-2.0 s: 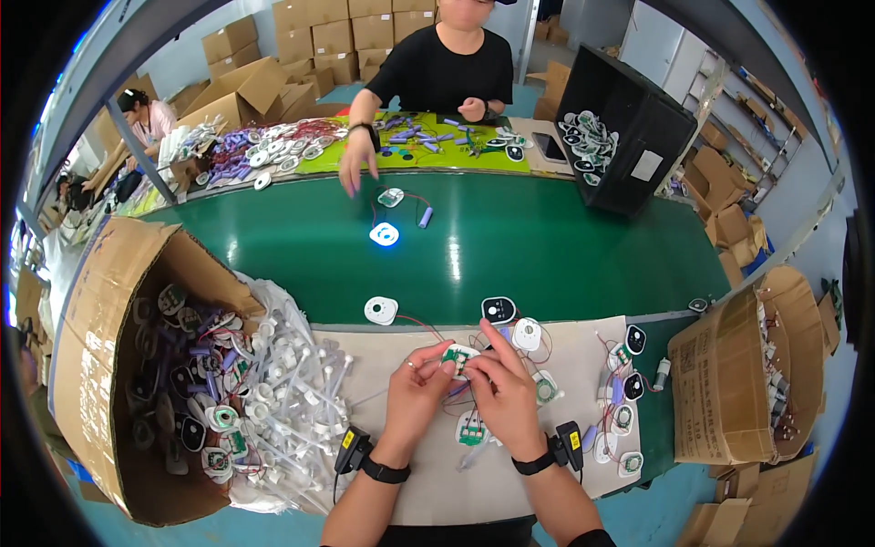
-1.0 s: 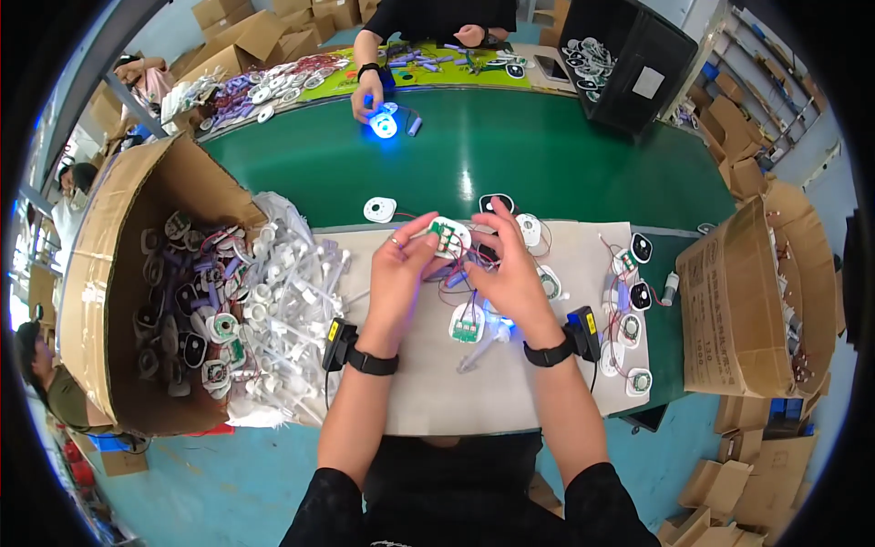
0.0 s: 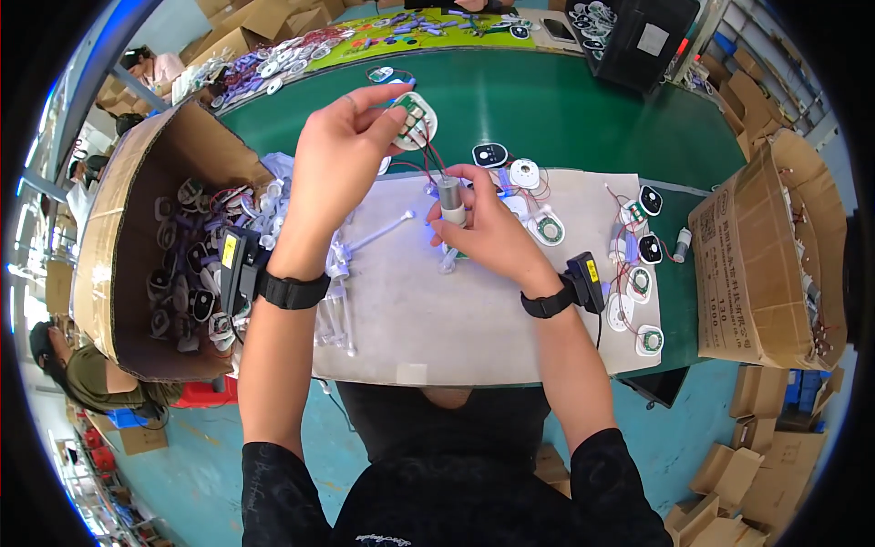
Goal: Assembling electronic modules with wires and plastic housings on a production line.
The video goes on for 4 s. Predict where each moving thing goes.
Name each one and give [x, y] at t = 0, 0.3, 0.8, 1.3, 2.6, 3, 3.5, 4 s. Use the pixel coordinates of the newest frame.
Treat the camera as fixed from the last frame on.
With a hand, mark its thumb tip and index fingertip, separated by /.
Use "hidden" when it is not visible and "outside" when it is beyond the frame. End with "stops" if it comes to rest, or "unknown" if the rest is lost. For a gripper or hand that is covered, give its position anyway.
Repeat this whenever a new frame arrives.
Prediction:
white circuit board module with wires: [414, 120] [370, 192] [382, 227] stops
pump motor with clear tubing: [451, 201] [420, 256] [412, 291] stops
clear tube with white fitting: hidden hidden hidden hidden hidden [324, 264] [334, 225] [395, 167]
small silver and white pump motor: [682, 243] [682, 243] [682, 243] [682, 243] [682, 243] [694, 223] [710, 192] [464, 166]
left hand: [400, 113]/[405, 94] [359, 186]/[361, 170] [382, 227]/[379, 210] [471, 272]/[464, 223] [337, 283]/[328, 267] [325, 272]/[316, 257] [334, 237]/[325, 199] [378, 162]/[398, 150]
right hand: [433, 233]/[443, 182] [422, 283]/[422, 213] [498, 227]/[488, 201] [528, 260]/[512, 243] [482, 199]/[475, 189] [686, 237]/[689, 231] [701, 205]/[713, 180] [470, 179]/[464, 152]

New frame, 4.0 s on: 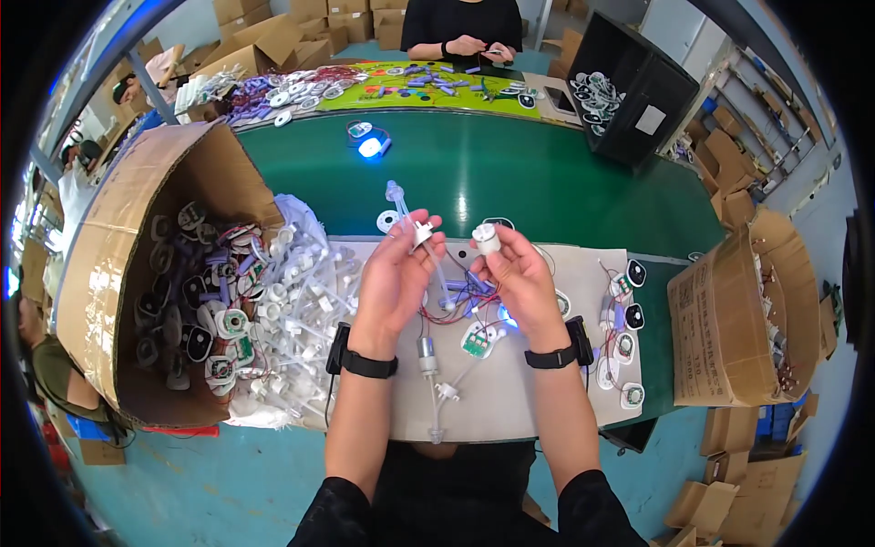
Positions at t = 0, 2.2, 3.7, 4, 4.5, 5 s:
clear tube with white fitting: [421, 232] [426, 264] [458, 220] [523, 174] [540, 196] [549, 176]
small silver and white pump motor: [487, 239] [465, 276] [492, 214] [567, 155] [572, 163] [574, 155]
circuit board module with LED cover and battery: [360, 130] [360, 130] [360, 130] [360, 130] [360, 130] [342, 116]
left hand: [407, 225]/[424, 215] [440, 253]/[444, 261] [472, 189]/[468, 200] [484, 129]/[481, 151] [304, 134]/[295, 133] [313, 148]/[298, 145]
right hand: [493, 252]/[485, 224] [462, 294]/[465, 261] [522, 230]/[520, 222] [615, 134]/[604, 125] [592, 134]/[590, 132] [584, 138]/[584, 136]

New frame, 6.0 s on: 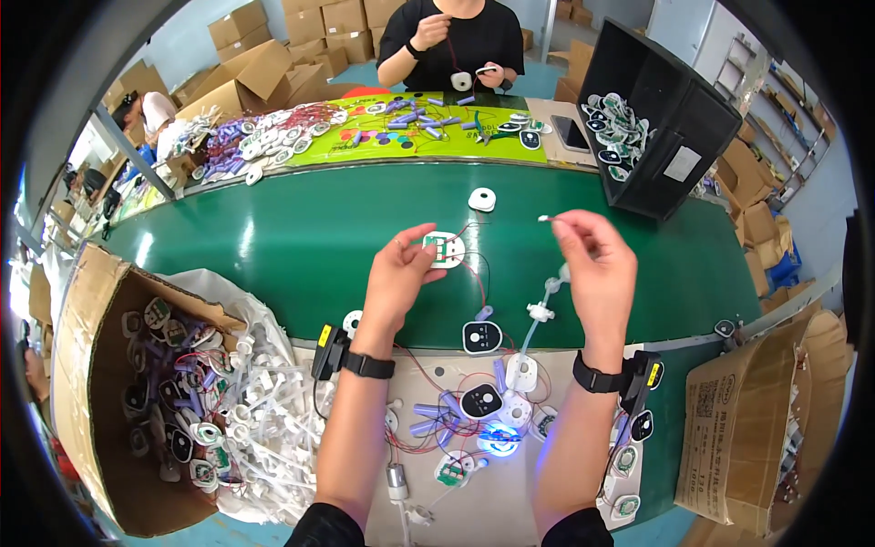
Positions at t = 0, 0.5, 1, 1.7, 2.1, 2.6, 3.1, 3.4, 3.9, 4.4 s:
clear tube with white fitting: [540, 312] [526, 272] [492, 299] [485, 293] [477, 291] [476, 292] [474, 292] [471, 296] [474, 305] [472, 309]
left hand: [437, 249]/[434, 230] [451, 257]/[454, 237] [455, 253]/[464, 252] [455, 253]/[459, 236] [453, 252]/[452, 228] [458, 251]/[464, 254] [457, 250]/[461, 239] [451, 252]/[453, 230] stops
right hand: [565, 225]/[565, 218] [524, 241]/[526, 235] [484, 256]/[487, 253] [487, 252]/[487, 247] [479, 254]/[480, 247] [474, 257]/[476, 249] [477, 257]/[478, 249] [476, 258]/[474, 246] stops

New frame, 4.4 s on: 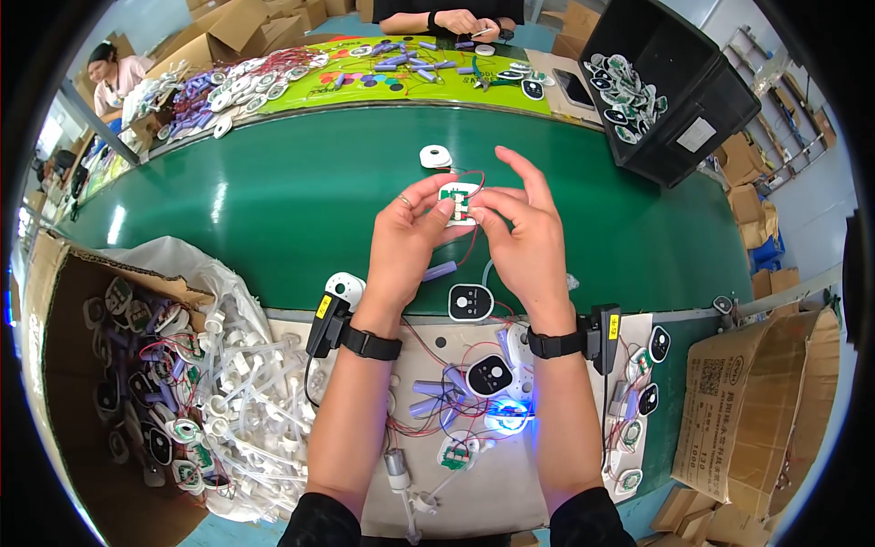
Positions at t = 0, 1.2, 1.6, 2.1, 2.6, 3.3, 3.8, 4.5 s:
clear tube with white fitting: [488, 273] [494, 230] [381, 215] stops
small silver and white pump motor: hidden [453, 194] [376, 188] stops
circuit board module with LED cover and battery: [461, 204] [401, 136] [317, 188] stops
black-faced control panel with wires: [470, 302] [470, 302] [470, 302] [470, 302] [442, 294] [541, 387] [468, 453] [473, 434]
left hand: [450, 203]/[453, 177] [389, 129]/[387, 114] [317, 144]/[309, 127] [464, 223]/[451, 225] [447, 216]/[425, 190] [509, 299]/[519, 277] [453, 411]/[468, 395] [464, 417]/[473, 373]
right hand: [480, 211]/[475, 199] [579, 184]/[579, 160] [676, 206]/[667, 177] [793, 421]/[795, 385] [771, 482]/[777, 457] [748, 482]/[756, 457] [813, 450]/[820, 431] [807, 407]/[809, 384]

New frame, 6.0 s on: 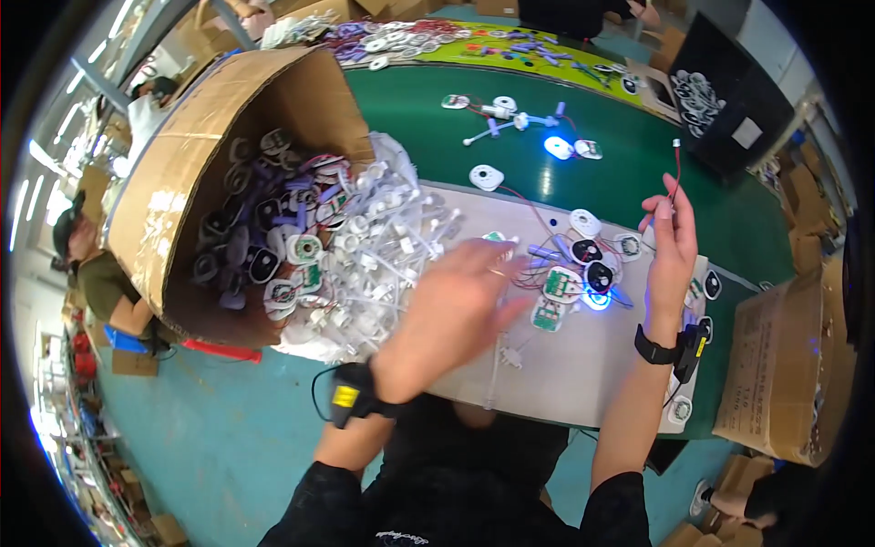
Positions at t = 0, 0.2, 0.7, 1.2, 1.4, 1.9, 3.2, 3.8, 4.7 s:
small silver and white pump motor: [659, 226] [640, 224] [644, 232] [638, 231] [638, 237] [633, 233] [602, 241] [683, 208] hidden
clear tube with white fitting: hidden hidden hidden [416, 169] [476, 158] [551, 212] [557, 234] [652, 216] [661, 205]
circuit board module with LED cover and battery: [588, 149] [588, 149] [588, 149] [588, 149] [588, 149] [588, 149] [588, 149] [588, 149] [558, 117]
left hand: [518, 300]/[518, 256] [373, 245]/[366, 231] [435, 269]/[430, 247] [414, 174]/[421, 171] [455, 158]/[486, 149] [562, 224]/[554, 199] [574, 244]/[569, 221] [590, 238]/[582, 207] [567, 128]/[561, 116]
right hand: [666, 205]/[665, 179] [641, 210]/[643, 189] [643, 224]/[649, 203] [637, 222]/[643, 201] [643, 222]/[642, 200] [639, 233]/[639, 208] [608, 244]/[609, 227] [718, 176]/[688, 180] [676, 136]/[659, 139]

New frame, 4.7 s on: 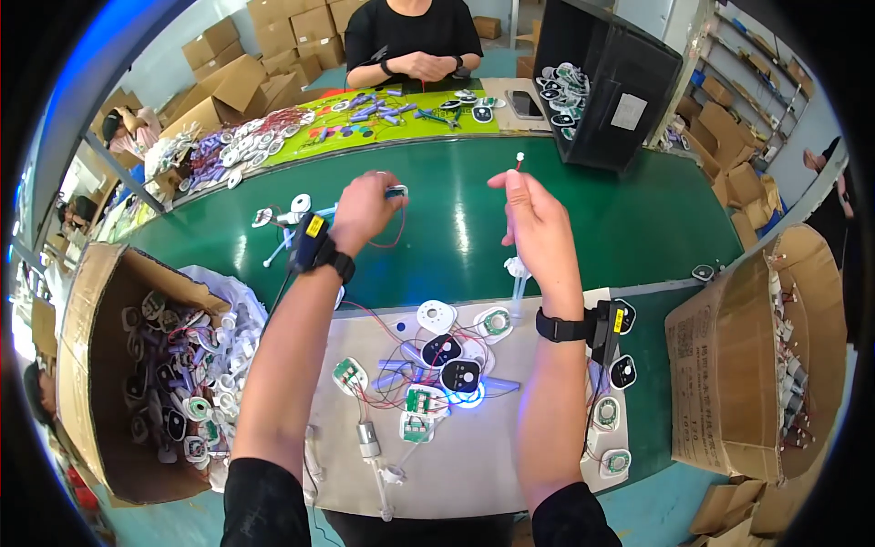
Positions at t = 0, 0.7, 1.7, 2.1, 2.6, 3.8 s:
clear tube with white fitting: [517, 268] [452, 256] [481, 265] [381, 262] [380, 261] [392, 283]
circuit board module with LED cover and battery: [395, 193] [412, 235] [393, 238] [408, 236] [413, 233] [414, 243]
left hand: [406, 203]/[399, 190] [400, 236]/[408, 233] [390, 249]/[393, 248] [393, 238]/[393, 221] [397, 237]/[397, 215] [402, 244]/[401, 223]
right hand: [512, 176]/[499, 183] [466, 210]/[461, 206] [399, 251]/[402, 245] [420, 242]/[418, 233] [416, 238]/[414, 226] [420, 248]/[416, 241]

